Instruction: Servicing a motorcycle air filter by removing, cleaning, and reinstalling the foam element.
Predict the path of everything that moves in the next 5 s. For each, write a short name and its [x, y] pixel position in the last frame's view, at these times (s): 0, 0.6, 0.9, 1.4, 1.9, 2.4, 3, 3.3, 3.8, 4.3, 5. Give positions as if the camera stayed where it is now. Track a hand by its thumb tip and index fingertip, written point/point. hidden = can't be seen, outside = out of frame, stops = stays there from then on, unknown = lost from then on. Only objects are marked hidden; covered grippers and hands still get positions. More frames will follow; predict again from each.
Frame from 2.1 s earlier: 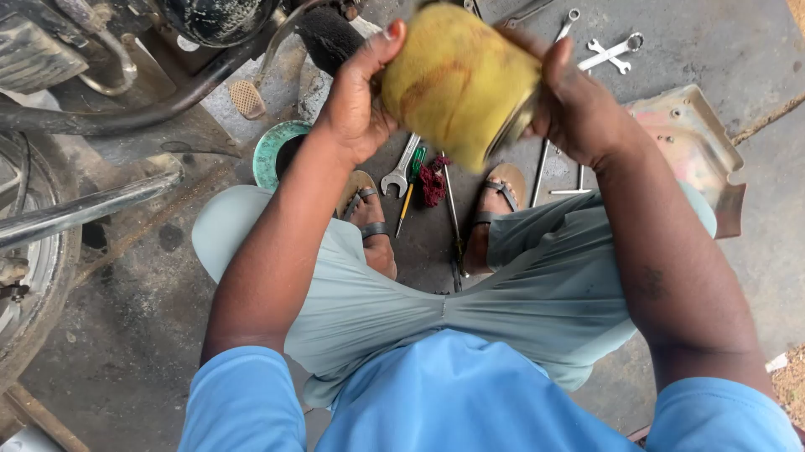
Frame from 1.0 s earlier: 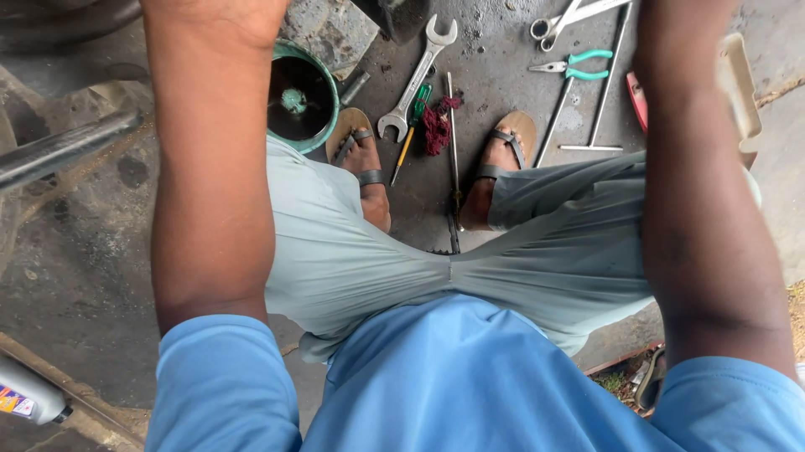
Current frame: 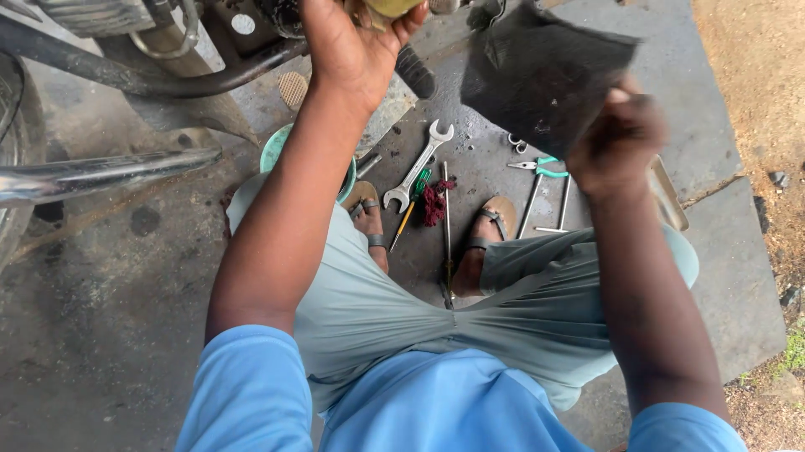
yellow foam air filter with metal ends: [391, 5] [498, 31] [529, 55] [468, 30] [505, 52] [505, 52] [514, 50] [505, 48] [532, 75] [511, 58] [525, 78]
black foam filter sleeve: [543, 78] [631, 78] [626, 85] [589, 71] [595, 112] [574, 114] [632, 104] [640, 108] [641, 121] [634, 117] [610, 123]
left hand: outside [436, 5]/[467, 4] [493, 70]/[471, 10] outside/[427, 0] [439, 11]/[465, 8] [431, 29]/[473, 22] [443, 31]/[468, 20] [440, 36]/[437, 21] [505, 97]/[486, 39] [480, 64]/[446, 14] [516, 107]/[492, 43]
right hand: [616, 96]/[590, 58] [645, 93]/[632, 75] [586, 111]/[576, 104] [548, 103]/[576, 93] [614, 86]/[587, 86] [551, 117]/[556, 91] [650, 84]/[612, 52] [560, 100]/[572, 60] [523, 140]/[578, 58] [577, 127]/[602, 97] [538, 150]/[568, 102]

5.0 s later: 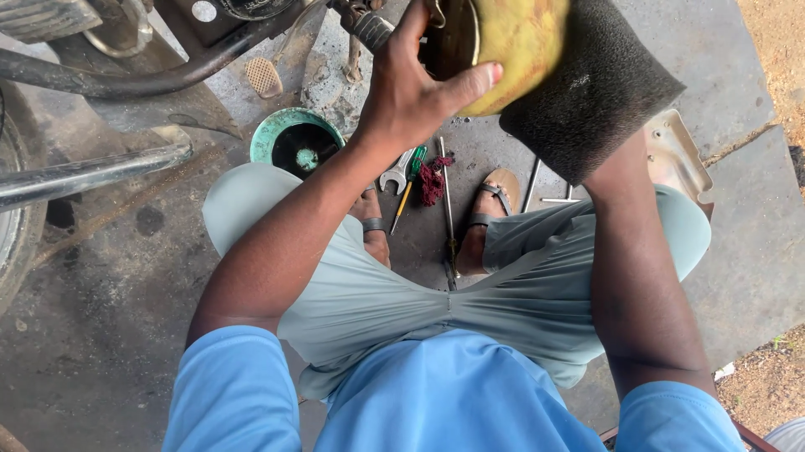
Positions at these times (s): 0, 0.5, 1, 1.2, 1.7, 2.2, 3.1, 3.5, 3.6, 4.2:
yellow foam air filter with metal ends: [503, 48] [502, 60] [496, 61] [489, 63] [492, 61] [475, 54] [478, 68] [491, 84] [498, 79] [497, 75]
black foam filter sleeve: [594, 93] [569, 97] [556, 88] [546, 87] [563, 74] [543, 82] [513, 115] [504, 118] [503, 109] [513, 60]
left hand: [494, 82]/[465, 10] [502, 113]/[469, 19] [495, 111]/[457, 22] [483, 94]/[450, 19] [473, 94]/[459, 23] [443, 78]/outside [424, 87]/outside [412, 59]/[461, 59] [414, 51]/[465, 51] [414, 29]/[478, 39]
right hand: [526, 125]/[557, 68] [489, 114]/[514, 50] [499, 123]/[510, 95] [539, 149]/[556, 143] [584, 100]/[594, 81] [595, 89]/[605, 55] [575, 129]/[590, 69] [554, 184]/[600, 109] [547, 180]/[598, 112] [541, 105]/[599, 63]

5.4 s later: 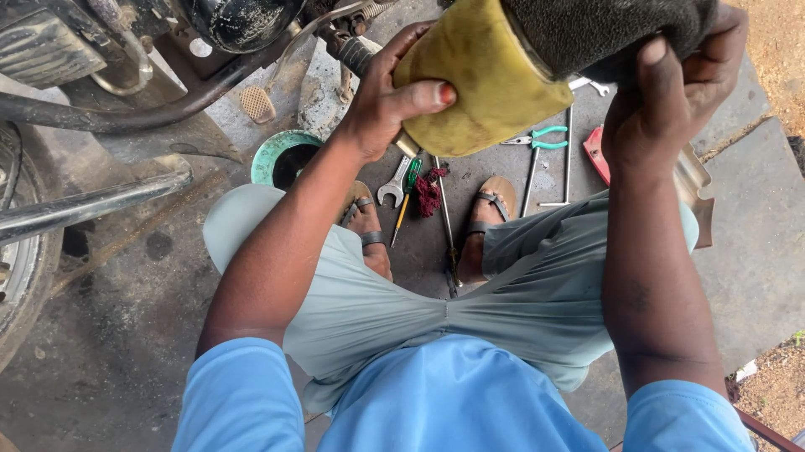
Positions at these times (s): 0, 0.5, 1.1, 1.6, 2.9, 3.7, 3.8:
yellow foam air filter with metal ends: [481, 75] [476, 68] [428, 44] [469, 68] [452, 84] [454, 64] [456, 66]
black foam filter sleeve: [604, 33] [615, 59] [577, 73] [605, 93] [521, 108] [547, 97] [554, 94]
left hand: [445, 104]/[455, 33] [446, 79]/[451, 31] [402, 39]/[396, 5] [442, 79]/[445, 21] [436, 135]/[435, 25] [439, 73]/[435, 35] [438, 81]/[426, 40]
right hand: [653, 41]/[686, 29] [655, 68]/[626, 61] [545, 118]/[554, 44] [508, 89]/[548, 24] [481, 134]/[488, 86] [533, 130]/[563, 83] [552, 132]/[572, 95]

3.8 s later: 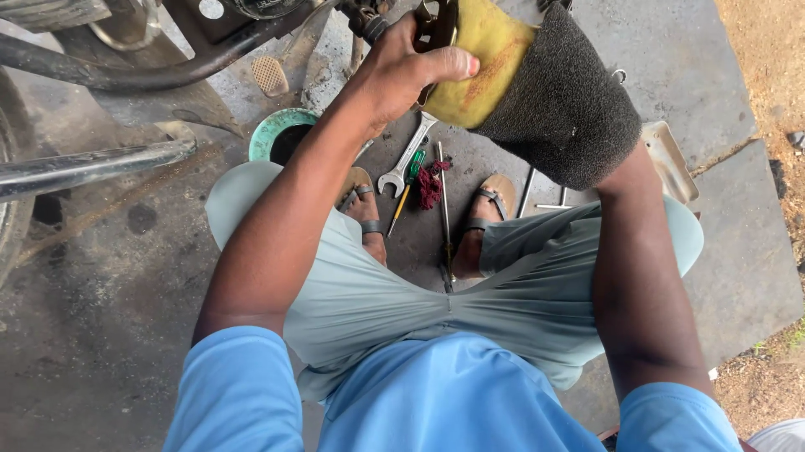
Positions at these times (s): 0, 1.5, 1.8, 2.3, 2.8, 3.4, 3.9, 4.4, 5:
yellow foam air filter with metal ends: [484, 63] [470, 48] [486, 57] [485, 73] [471, 59] [459, 49] [477, 70] [480, 51] [478, 44]
black foam filter sleeve: [566, 103] [549, 65] [551, 67] [558, 86] [533, 69] [517, 52] [533, 97] [548, 55] [549, 40]
left hand: [467, 75]/[454, 33] [461, 27]/[458, 14] [479, 53]/[465, 27] [484, 70]/[486, 70] [444, 22]/[475, 40] [421, 13]/[470, 31] [446, 92]/[473, 3] [472, 61]/outside [498, 77]/[442, 11]
right hand: [561, 140]/[583, 106] [511, 137]/[525, 96] [499, 155]/[535, 68] [519, 163]/[540, 69] [602, 114]/[565, 49] [503, 123]/[525, 86] [559, 85]/[564, 92] [609, 54]/[609, 41] [526, 79]/[536, 85]

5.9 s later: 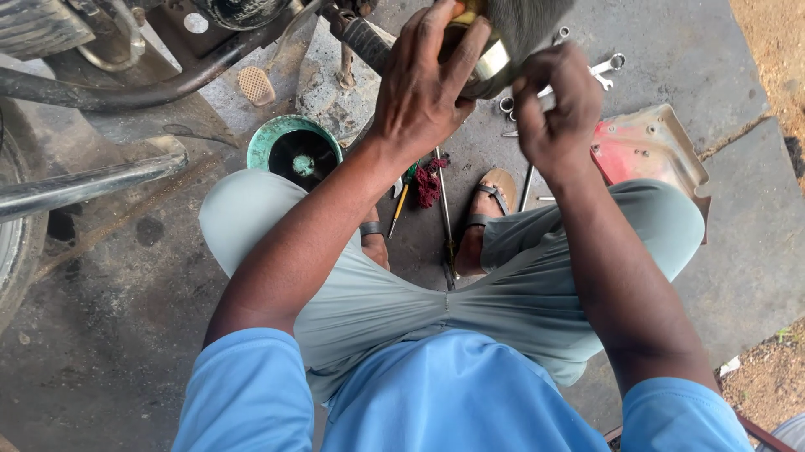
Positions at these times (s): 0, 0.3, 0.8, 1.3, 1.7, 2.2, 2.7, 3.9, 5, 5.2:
yellow foam air filter with metal ends: [484, 44] [486, 38] [500, 65] [499, 75] [499, 95] [502, 107] [503, 106] [486, 60] [439, 46] [441, 43]
black foam filter sleeve: [526, 25] [514, 23] [508, 23] [506, 37] [494, 58] [495, 75] [497, 69] [497, 20] [487, 32] [468, 23]
left hand: [473, 91]/[487, 26] [463, 85]/[515, 59] [491, 108]/[525, 99] [497, 116]/[529, 107] [498, 130]/[516, 128] [492, 139]/[513, 142] [495, 141]/[520, 140] [465, 99]/[494, 36] [441, 66]/[440, 56] [430, 54]/[439, 53]
right hand: [525, 78]/[528, 78] [556, 45]/[569, 30] [547, 58]/[533, 30] [538, 51]/[556, 19] [543, 63]/[534, 51] [518, 84]/[516, 67] [527, 77]/[527, 68] [549, 65]/[550, 70] [454, 122]/[459, 93] [457, 113]/[460, 87]

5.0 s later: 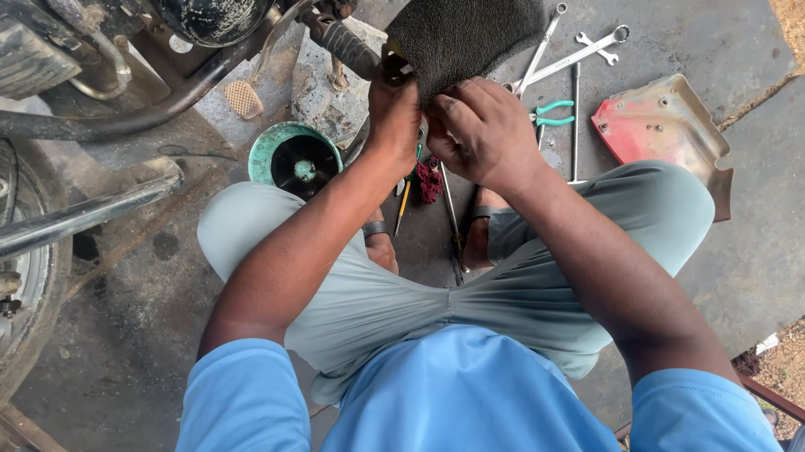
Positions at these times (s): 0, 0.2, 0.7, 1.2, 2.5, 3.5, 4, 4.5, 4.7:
yellow foam air filter with metal ends: [421, 53] [423, 49] [494, 65] [477, 67] [425, 70] [467, 63] [448, 55] [445, 52] [432, 48]
black foam filter sleeve: [463, 35] [443, 29] [447, 63] [477, 67] [449, 82] [506, 54] [501, 48] [490, 35] [477, 38]
left hand: [424, 73]/[424, 61] [412, 61]/[423, 59] [393, 55]/[421, 59] [396, 52]/outside [388, 76]/[403, 0] [453, 97]/[450, 28] [445, 86]/[415, 14] [456, 78]/[416, 16] [453, 81]/[405, 1]
right hand: [437, 128]/[436, 100] [438, 119]/[436, 95] [649, 31]/[650, 29] [561, 83]/outside [516, 108]/[529, 48] [540, 69]/outside [541, 60]/outside [486, 74]/[497, 67] [466, 87]/[479, 83]

